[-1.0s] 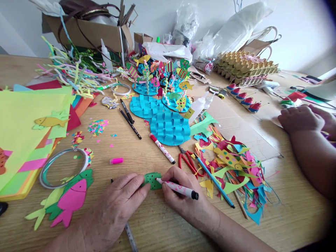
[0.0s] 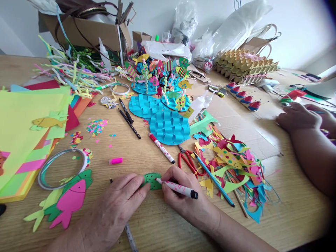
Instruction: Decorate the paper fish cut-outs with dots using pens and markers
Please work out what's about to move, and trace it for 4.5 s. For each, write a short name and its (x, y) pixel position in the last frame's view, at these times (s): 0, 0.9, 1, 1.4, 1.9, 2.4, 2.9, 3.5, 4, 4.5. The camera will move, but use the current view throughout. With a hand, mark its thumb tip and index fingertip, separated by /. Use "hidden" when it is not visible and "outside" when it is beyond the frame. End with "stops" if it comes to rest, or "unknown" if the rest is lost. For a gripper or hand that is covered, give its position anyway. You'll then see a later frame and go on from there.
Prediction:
white marker with pink pattern and black end: (178, 188) (177, 188) (178, 188) (184, 185) (195, 193) (184, 195) (182, 195) stops
right hand: (166, 183)/(164, 187) (165, 184)/(164, 188) (165, 184)/(164, 188) (169, 180)/(169, 185) (175, 188)/(175, 195) (170, 190)/(168, 194) stops

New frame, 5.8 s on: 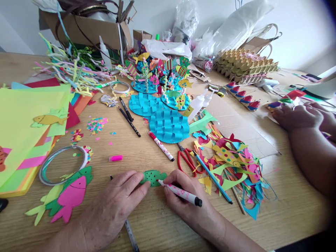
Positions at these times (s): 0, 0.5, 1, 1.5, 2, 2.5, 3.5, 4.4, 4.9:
white marker with pink pattern and black end: (180, 192) (184, 193) (182, 195) (183, 195) (182, 196) (182, 195) (181, 196) (214, 232) (162, 231)
left hand: (127, 188)/(150, 184) (128, 186)/(150, 184) (129, 187)/(150, 184) (131, 186)/(150, 184) (130, 187)/(150, 184) (130, 187)/(150, 184) (132, 188)/(150, 185) (124, 187)/(148, 185) (123, 189)/(143, 185)
right hand: (168, 186)/(165, 190) (171, 187)/(169, 193) (171, 189)/(168, 193) (171, 189)/(167, 193) (171, 190)/(166, 194) (171, 189)/(168, 193) (170, 190)/(167, 194) (196, 212)/(185, 215) (163, 241)/(151, 227)

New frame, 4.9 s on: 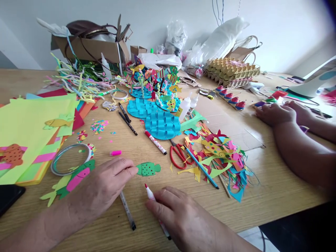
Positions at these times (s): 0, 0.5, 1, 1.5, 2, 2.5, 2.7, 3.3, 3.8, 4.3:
white marker with pink pattern and black end: (156, 210) (149, 207) stops
left hand: (122, 172)/(138, 171) (131, 171)/(144, 166) (130, 172)/(145, 166) (135, 163)/(144, 157) (135, 163)/(140, 153) (131, 165)/(147, 168) (132, 167)/(144, 171) (128, 169)/(141, 175) (126, 170)/(142, 175) (124, 165)/(139, 168)
right hand: (156, 215)/(146, 206) (164, 178)/(159, 175) (160, 170)/(159, 168) (157, 167)/(156, 164) (157, 163)/(161, 159) (160, 166)/(155, 168) (159, 164)/(155, 162) (170, 184)/(161, 183) (197, 161)/(193, 164) (198, 159)/(199, 161)

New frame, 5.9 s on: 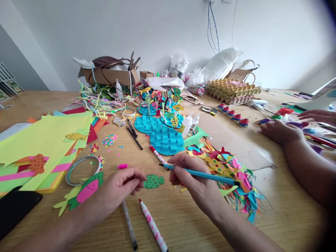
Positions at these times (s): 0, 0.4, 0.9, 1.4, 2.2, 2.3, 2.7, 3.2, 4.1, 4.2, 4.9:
blue felt-tip pen: (200, 174) (180, 177) (180, 175) (179, 178) (178, 178) stops
left hand: (142, 181)/(147, 182) (133, 184)/(145, 195) (134, 185)/(151, 188) (135, 186)/(152, 186) (136, 184)/(151, 184) (136, 183)/(152, 184) (138, 183)/(152, 185) (136, 184)/(152, 185) stops
right hand: (173, 167)/(168, 167) (163, 176)/(162, 177) (163, 177)/(162, 181) stops

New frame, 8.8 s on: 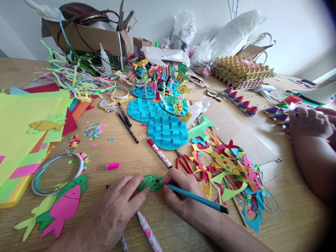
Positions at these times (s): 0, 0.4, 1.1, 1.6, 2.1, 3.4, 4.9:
blue felt-tip pen: (193, 196) (193, 195) (195, 192) (193, 195) (193, 194) (194, 196) (201, 191)
left hand: (128, 194)/(149, 189) (129, 194)/(150, 189) (128, 194)/(148, 190) (130, 194)/(150, 189) (130, 194)/(149, 189) (142, 195)/(155, 190) (143, 196)/(156, 190)

